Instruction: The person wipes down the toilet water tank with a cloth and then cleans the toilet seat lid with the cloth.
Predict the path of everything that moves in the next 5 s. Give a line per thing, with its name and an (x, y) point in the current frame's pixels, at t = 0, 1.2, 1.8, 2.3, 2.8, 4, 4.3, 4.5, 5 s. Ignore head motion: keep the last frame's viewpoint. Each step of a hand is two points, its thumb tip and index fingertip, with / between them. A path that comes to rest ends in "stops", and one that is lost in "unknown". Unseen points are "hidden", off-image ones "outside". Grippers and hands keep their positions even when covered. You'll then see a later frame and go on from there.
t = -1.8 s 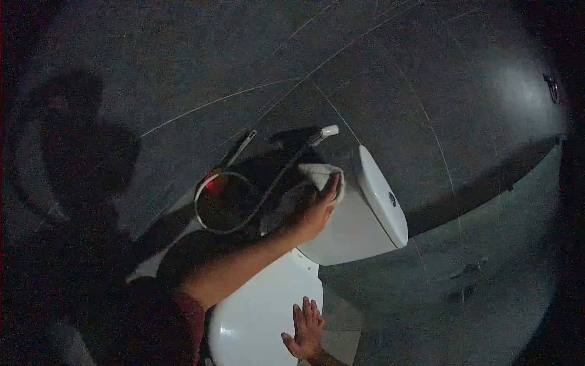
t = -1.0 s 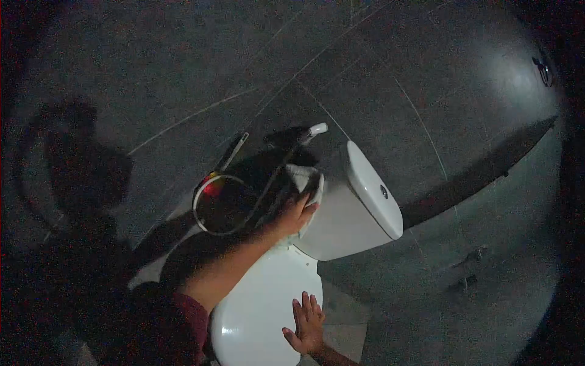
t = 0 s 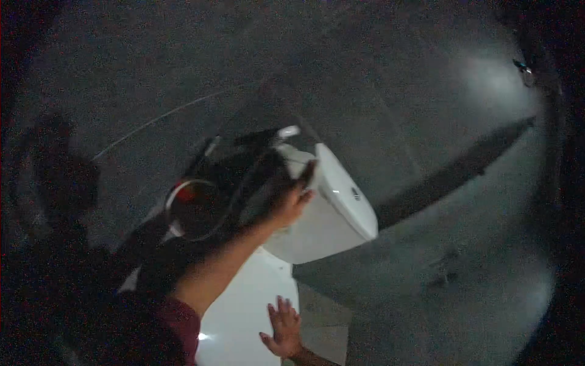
white cleaning cloth: (296, 167) (263, 219) (259, 217) (297, 194) (278, 211) (323, 266) (292, 263) (326, 256) (362, 273)
left hand: (312, 197)/(309, 171) (278, 192)/(272, 186) (274, 179)/(272, 176) (307, 162)/(297, 162) (280, 190)/(270, 181) (328, 240)/(320, 240) (286, 247)/(274, 237) (278, 279)/(281, 244) (273, 281)/(275, 250)

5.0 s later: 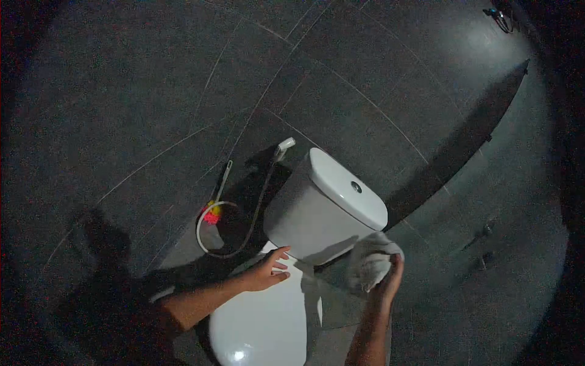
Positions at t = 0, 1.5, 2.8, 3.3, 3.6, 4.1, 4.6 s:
white cleaning cloth: (373, 261) (325, 206) (356, 240) (306, 203) (341, 234) (314, 219) (317, 209)
left hand: (288, 276)/(287, 248) (289, 292)/(293, 273) (282, 283)/(281, 271) (267, 291)/(264, 270) stops
right hand: (399, 254)/(389, 244) (300, 228)/(305, 211) (337, 251)/(348, 235) (298, 231)/(301, 218) (317, 245)/(322, 229) (308, 240)/(312, 228) (304, 228)/(312, 214)

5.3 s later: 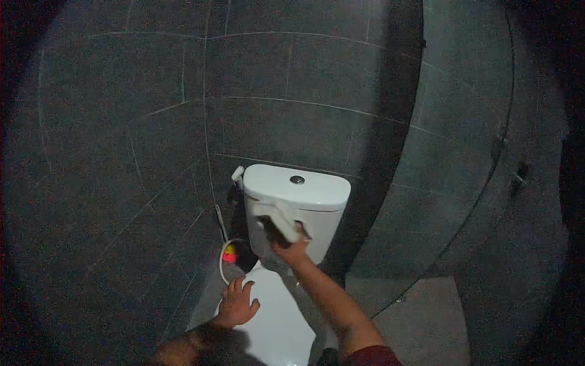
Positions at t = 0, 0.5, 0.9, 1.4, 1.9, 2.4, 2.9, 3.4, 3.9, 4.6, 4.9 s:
white cleaning cloth: (278, 221) (330, 228) (283, 222) (313, 207) (331, 231) (304, 230) (330, 214) (324, 230) (324, 225) (336, 221) (327, 234)
right hand: (269, 238)/(267, 224) (308, 249)/(310, 231) (284, 240)/(292, 225) (287, 230)/(292, 209) (310, 244)/(319, 225) (293, 246)/(298, 227) (304, 219)/(326, 199) (306, 241)/(322, 217) (341, 211)/(345, 209) (354, 201)/(346, 199) (342, 220)/(335, 220)

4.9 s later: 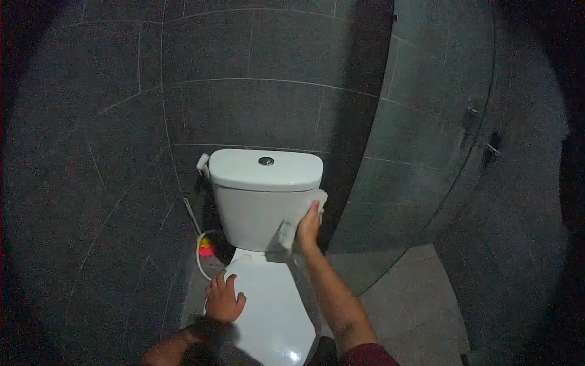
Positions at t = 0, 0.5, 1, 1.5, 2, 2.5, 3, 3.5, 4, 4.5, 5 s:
white cleaning cloth: (303, 215) (317, 195) (306, 199) (310, 210) (317, 195) (293, 220) (306, 217) (312, 210) (318, 216) (307, 233) (301, 225)
right hand: (318, 199)/(309, 199) (336, 172)/(321, 174) (325, 181)/(312, 179) (325, 186)/(314, 187) (329, 175)/(323, 174) (293, 202)/(314, 199) (320, 205)/(313, 201) (316, 201)/(315, 194) (298, 213)/(318, 198) (303, 219)/(313, 213) (308, 210)/(303, 210)

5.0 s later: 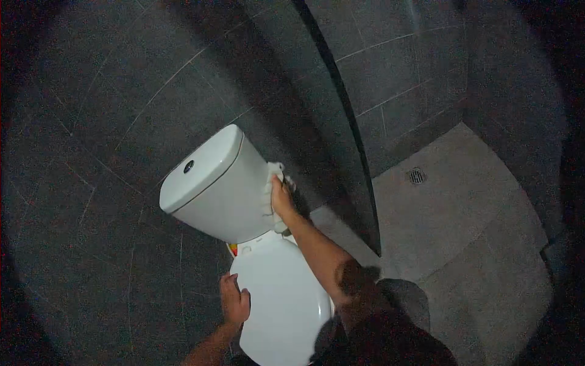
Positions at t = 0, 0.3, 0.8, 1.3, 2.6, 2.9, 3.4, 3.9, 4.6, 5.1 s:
white cleaning cloth: (276, 192) (271, 204) (283, 202) (277, 192) (253, 188) (249, 201) (232, 195) (245, 211) (232, 221) (200, 211)
right hand: (269, 175)/(274, 174) (250, 193)/(260, 176) (268, 187)/(276, 185) (276, 172)/(273, 175) (214, 197)/(236, 170) (239, 232)/(222, 211) (239, 224)/(239, 215) (252, 228)/(247, 219) (245, 239)/(238, 229) (216, 232)/(208, 223)

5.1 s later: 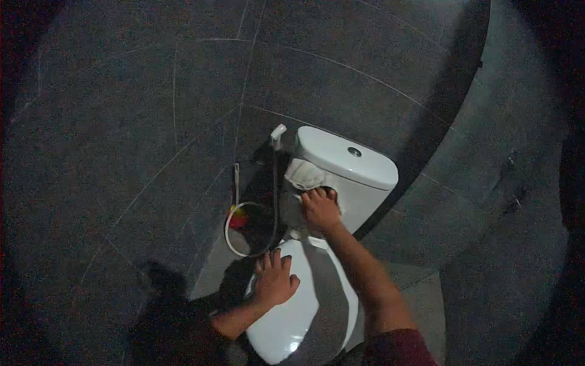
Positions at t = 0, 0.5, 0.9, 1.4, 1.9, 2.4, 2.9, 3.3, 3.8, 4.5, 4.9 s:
white cleaning cloth: (305, 181) (326, 196) (288, 189) (300, 187) (304, 210) (284, 215) (279, 211) (293, 214) (295, 224) (309, 229) (309, 231)
right hand: (302, 210)/(302, 197) (327, 221)/(323, 207) (287, 210)/(284, 198) (300, 213)/(299, 203) (309, 229)/(304, 217) (291, 232)/(287, 221) (284, 232)/(277, 220) (297, 235)/(289, 223) (299, 241)/(293, 233) (312, 246)/(309, 240) (315, 245)/(308, 238)

